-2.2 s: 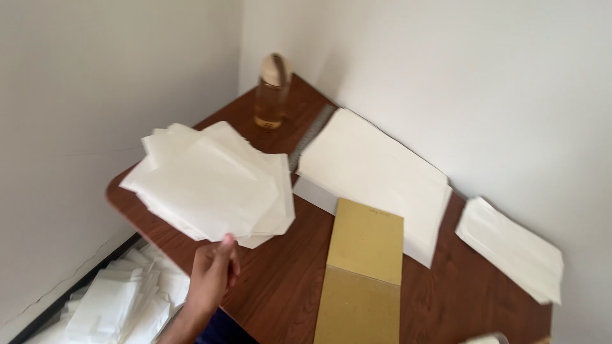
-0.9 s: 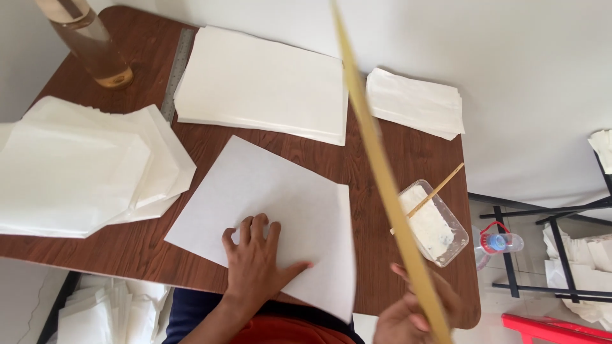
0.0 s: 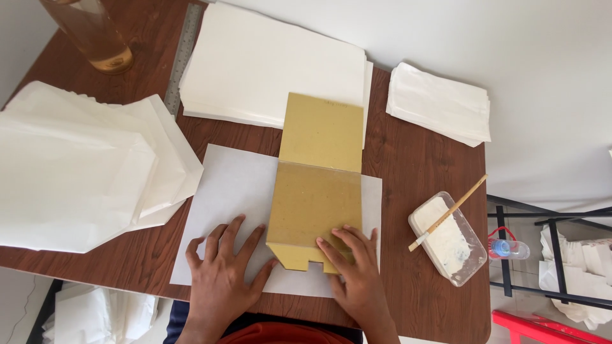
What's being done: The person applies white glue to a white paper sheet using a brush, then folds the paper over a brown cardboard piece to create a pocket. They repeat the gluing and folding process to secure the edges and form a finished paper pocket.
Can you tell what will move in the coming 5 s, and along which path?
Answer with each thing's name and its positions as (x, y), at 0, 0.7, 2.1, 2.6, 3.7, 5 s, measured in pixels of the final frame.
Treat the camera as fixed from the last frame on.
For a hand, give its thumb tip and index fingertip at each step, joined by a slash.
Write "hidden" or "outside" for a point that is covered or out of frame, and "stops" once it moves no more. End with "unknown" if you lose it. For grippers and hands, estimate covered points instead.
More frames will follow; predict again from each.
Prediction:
brown cardboard template: (318, 180) (321, 169) (320, 177) (326, 141) stops
white paper sheet: (263, 220) (271, 216) (274, 224) (325, 226) (327, 234) (323, 234)
left hand: (272, 259)/(260, 228) (255, 246)/(254, 226) (234, 279)/(208, 251) (312, 295)/(339, 286) (315, 264)/(331, 216) (320, 215)/(338, 187)
right hand: (332, 268)/(320, 242) (326, 266)/(329, 237) (325, 270)/(327, 242) (333, 276)/(344, 236) (344, 270)/(342, 241) (335, 273)/(326, 255)

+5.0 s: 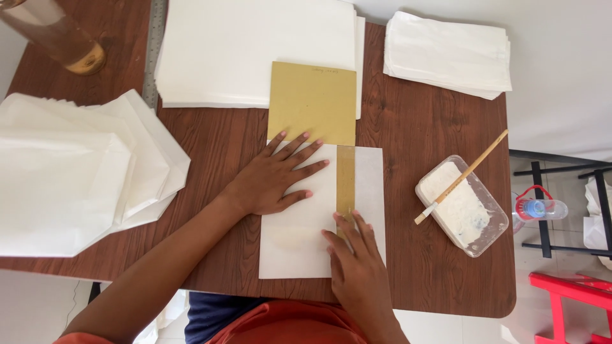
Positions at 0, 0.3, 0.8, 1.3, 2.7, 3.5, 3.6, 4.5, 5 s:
wooden glue brush: (461, 177) (461, 177) (461, 177) (461, 177) (586, 175) (596, 194) (593, 191) (571, 182) (553, 178)
left hand: (312, 194)/(329, 162) (311, 186)/(330, 161) (311, 186)/(327, 159) (314, 208)/(329, 158) (316, 237)/(331, 167) (314, 235)/(329, 166) (316, 235)/(330, 166) (317, 220)/(327, 168) (318, 220)/(327, 167)
right hand: (332, 251)/(321, 234) (287, 274)/(264, 239) (264, 330)/(257, 274) outside/(254, 290) outside/(597, 172) outside/(611, 193) outside outside/(602, 183) outside/(587, 176)

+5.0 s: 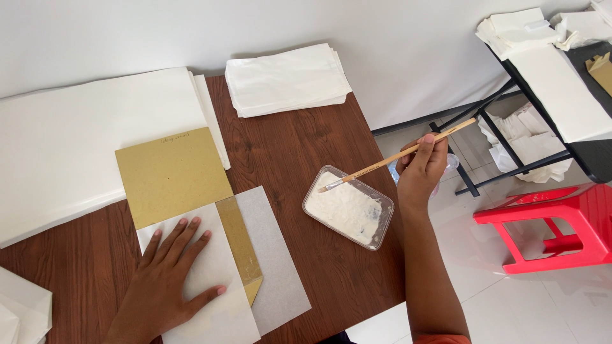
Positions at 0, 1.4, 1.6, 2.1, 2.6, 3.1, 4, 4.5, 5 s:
wooden glue brush: (398, 156) (270, 231) (270, 231) (268, 263) (369, 162) (389, 142) (405, 137) (319, 219) (293, 224)
left hand: (223, 287)/(208, 231) (245, 307)/(203, 220) (245, 306)/(202, 219) (245, 308)/(202, 220) (233, 308)/(201, 218) (230, 310)/(201, 217) (229, 311)/(203, 218) (244, 310)/(201, 221) (247, 309)/(201, 222)
right hand: (432, 136)/(418, 145) (272, 227)/(284, 226) (264, 228)/(279, 227) (262, 266)/(284, 268) (368, 162)/(358, 172) (385, 140)/(372, 149) (424, 121)/(405, 136) (318, 219)/(311, 218) (294, 224)/(290, 228)

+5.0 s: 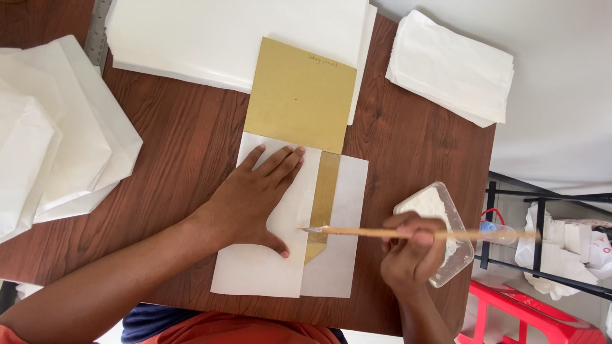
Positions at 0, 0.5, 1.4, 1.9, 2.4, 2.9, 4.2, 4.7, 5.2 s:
wooden glue brush: (419, 234) (397, 259) (389, 240) (407, 260) (471, 246) (569, 244) (512, 225) (409, 263) (409, 206)
left hand: (288, 259)/(300, 159) (288, 260)/(300, 160) (288, 261)/(301, 160) (288, 260)/(302, 160) (284, 259)/(307, 159) (268, 252)/(295, 152) (282, 256)/(308, 159) (288, 266)/(301, 170) (288, 265)/(301, 168)
right hand: (422, 236)/(401, 231) (388, 255)/(379, 245) (385, 242)/(375, 232) (404, 262)/(391, 249) (482, 252)/(450, 245) (579, 245)/(538, 230) (549, 234)/(512, 225) (404, 263)/(380, 251) (395, 202)/(380, 194)

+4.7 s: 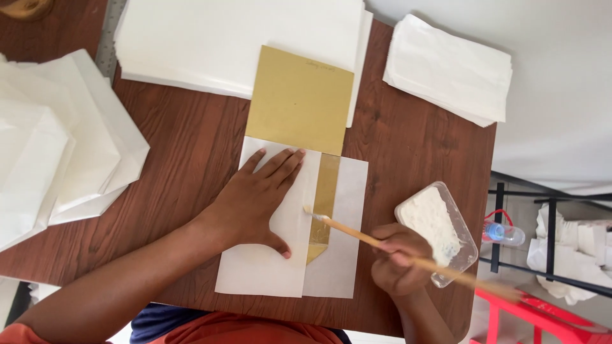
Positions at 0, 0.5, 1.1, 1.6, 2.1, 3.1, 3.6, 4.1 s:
wooden glue brush: (409, 255) (406, 198) (411, 170) (381, 249) (393, 220) (560, 198) (539, 199) (391, 309)
left hand: (291, 262)/(301, 167) (290, 261)/(301, 166) (292, 261)/(302, 160) (292, 260)/(302, 160) (291, 260)/(303, 163) (278, 252)/(303, 152) (282, 251)/(306, 155) (289, 262)/(305, 160)
right hand: (404, 255)/(380, 245) (392, 194)/(378, 187) (405, 170)/(390, 175) (364, 240)/(363, 238) (380, 208)/(373, 197) (585, 193)/(541, 194) (583, 191)/(548, 196) (392, 311)/(387, 310)

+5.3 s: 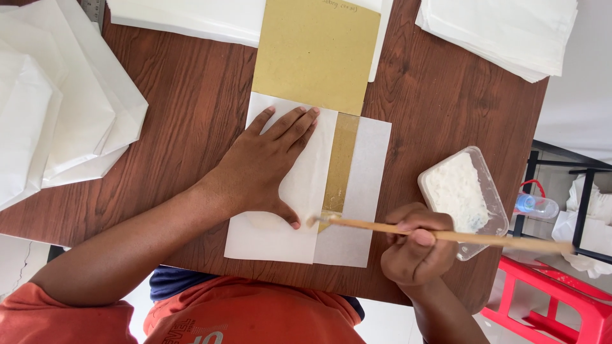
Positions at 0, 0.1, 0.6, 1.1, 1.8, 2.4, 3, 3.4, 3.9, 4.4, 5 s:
white paper sheet: (309, 183) (309, 183) (309, 183) (309, 183) (309, 183) (309, 183) (309, 183) (309, 183) (309, 183) (292, 189) (290, 188)
wooden glue brush: (440, 234) (435, 267) (418, 234) (349, 297) (386, 299) (469, 184) (480, 181) (478, 184) (484, 184) stops
left hand: (298, 232)/(315, 121) (298, 233)/(315, 121) (298, 231)/(315, 120) (299, 231)/(315, 122) (299, 232)/(317, 121) (299, 224)/(320, 121) (271, 212)/(311, 121) (281, 213)/(316, 125) (281, 217)/(312, 128) (281, 218)/(310, 128) (295, 206)/(310, 128)
right hand: (421, 238)/(403, 232) (414, 257)/(415, 259) (400, 239)/(394, 244) (363, 307)/(383, 325) (415, 332)/(402, 309) (493, 166)/(464, 189) (521, 159)/(517, 177) (506, 159)/(531, 173) (444, 214)/(431, 216) (334, 203)/(356, 188) (325, 181)/(336, 193)

